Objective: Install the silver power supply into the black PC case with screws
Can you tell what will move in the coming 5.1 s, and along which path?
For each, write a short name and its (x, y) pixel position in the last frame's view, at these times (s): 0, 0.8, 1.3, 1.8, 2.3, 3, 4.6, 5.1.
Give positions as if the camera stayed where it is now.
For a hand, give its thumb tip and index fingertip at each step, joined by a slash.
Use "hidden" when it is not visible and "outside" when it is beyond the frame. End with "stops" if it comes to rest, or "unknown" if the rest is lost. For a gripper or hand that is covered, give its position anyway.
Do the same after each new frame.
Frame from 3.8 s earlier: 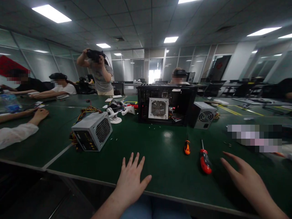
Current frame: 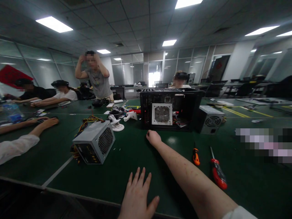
black PC case: (171, 110) (171, 110) (171, 110) (171, 110) (171, 110) (171, 110) (167, 109) (169, 116)
silver power supply with honeycomb grille: (162, 114) (162, 114) (162, 114) (162, 114) (162, 114) (162, 114) (160, 116) (160, 122)
orange and black screwdriver: (196, 156) (196, 156) (202, 156) (238, 169) (238, 166) hidden hidden hidden
red and black screwdriver: (218, 173) (218, 173) (230, 178) (270, 191) (260, 181) stops
left hand: (159, 196)/(151, 173) (155, 191)/(150, 172) (205, 159)/(196, 156) (238, 172)/(229, 165) (219, 167)/(212, 161) (183, 168)/(182, 170) unknown
right hand: (144, 133)/(146, 132) (218, 137)/(214, 139) (212, 161)/(217, 163) (241, 171)/(247, 174) (222, 142)/(225, 143) (196, 136)/(199, 135) (192, 111)/(194, 111) (198, 119)/(201, 118)

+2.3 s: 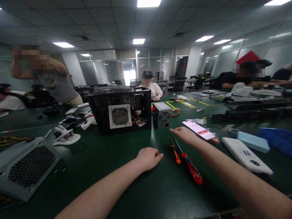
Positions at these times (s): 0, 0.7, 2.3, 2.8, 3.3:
black PC case: (121, 111) (121, 111) (125, 110) (122, 117) (117, 135)
silver power supply with honeycomb grille: (120, 116) (120, 116) (123, 116) (119, 123) (114, 138)
left hand: (162, 160)/(159, 155) (130, 171)/(131, 172) unknown
right hand: (169, 134)/(172, 135) (154, 131)/(158, 130) (148, 108)/(151, 108) (150, 116)/(153, 115) (157, 130)/(159, 128)

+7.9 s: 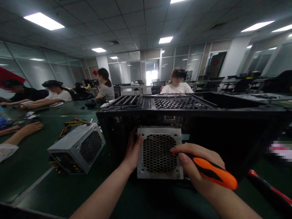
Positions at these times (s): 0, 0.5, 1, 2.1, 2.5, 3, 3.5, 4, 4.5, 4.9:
orange and black screwdriver: (208, 169) (179, 168) (194, 146) (168, 171) (181, 161) (175, 166) (178, 165) (195, 167) (192, 166) (183, 175)
left hand: (140, 133)/(138, 128) (139, 137)/(138, 131) (140, 137)/(139, 131) (140, 138)/(138, 130) (140, 137)/(138, 131) (140, 138)/(139, 130) (144, 139)/(140, 130) (151, 147)/(138, 124) (147, 147)/(139, 131) (146, 146)/(138, 130)
right hand: (178, 150)/(173, 153) (163, 153)/(159, 151) (178, 135)/(174, 139) (164, 166)/(157, 156) (161, 158)/(161, 152) (161, 155)/(159, 150) (163, 154)/(158, 150) (172, 153)/(167, 150) (174, 154)/(168, 152) (169, 160)/(161, 154)

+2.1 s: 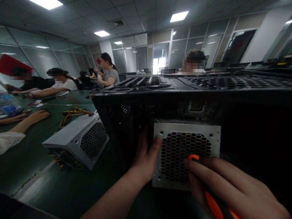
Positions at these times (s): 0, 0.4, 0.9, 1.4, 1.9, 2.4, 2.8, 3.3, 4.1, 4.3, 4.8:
silver power supply with honeycomb grille: (186, 156) (186, 157) (186, 156) (184, 157) (192, 167) (183, 163) stops
orange and black screwdriver: (212, 198) (246, 188) (229, 195) (237, 193) (290, 212) (278, 205) (253, 218) (279, 200) outside outside outside
left hand: (157, 136)/(151, 124) (157, 136)/(151, 125) (157, 136)/(152, 125) (163, 139)/(154, 124) (181, 154)/(154, 118) (172, 153)/(155, 127) (169, 151)/(153, 126) (168, 152)/(151, 125) (169, 153)/(150, 125) (170, 153)/(152, 125) (167, 152)/(148, 127)
right hand: (204, 188)/(187, 167) (197, 173)/(193, 162) (196, 168)/(189, 159) (198, 165)/(190, 160) (221, 171)/(216, 166) (229, 174)/(221, 171) (220, 184)/(203, 171) (225, 172)/(222, 170) (234, 168)/(228, 166) (235, 168)/(228, 166) (232, 171)/(224, 167)

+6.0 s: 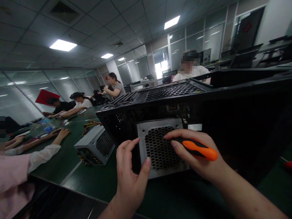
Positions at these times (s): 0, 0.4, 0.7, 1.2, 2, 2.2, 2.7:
orange and black screwdriver: (195, 148) (194, 147) (194, 145) (193, 146) (191, 146) (190, 145) (190, 143)
left hand: (145, 156)/(138, 140) (172, 152)/(181, 166) (167, 142)/(176, 157) (159, 137)/(167, 148) (163, 133)/(174, 136) (162, 133)/(172, 136) (161, 133)/(170, 140)
right hand: (172, 141)/(166, 139) (172, 141)/(165, 139) (172, 141)/(165, 139) (170, 139)/(164, 136) (173, 150)/(177, 115) (184, 153)/(183, 114) (230, 144)/(201, 116)

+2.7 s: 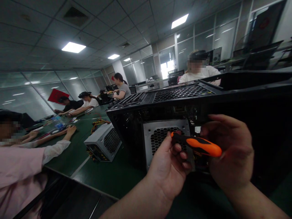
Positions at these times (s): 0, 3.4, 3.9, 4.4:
orange and black screwdriver: (198, 145) (185, 146) (189, 149) (183, 151)
left hand: (168, 134)/(177, 141) (166, 134)/(173, 136) (165, 134)/(174, 136) (165, 135)/(171, 142)

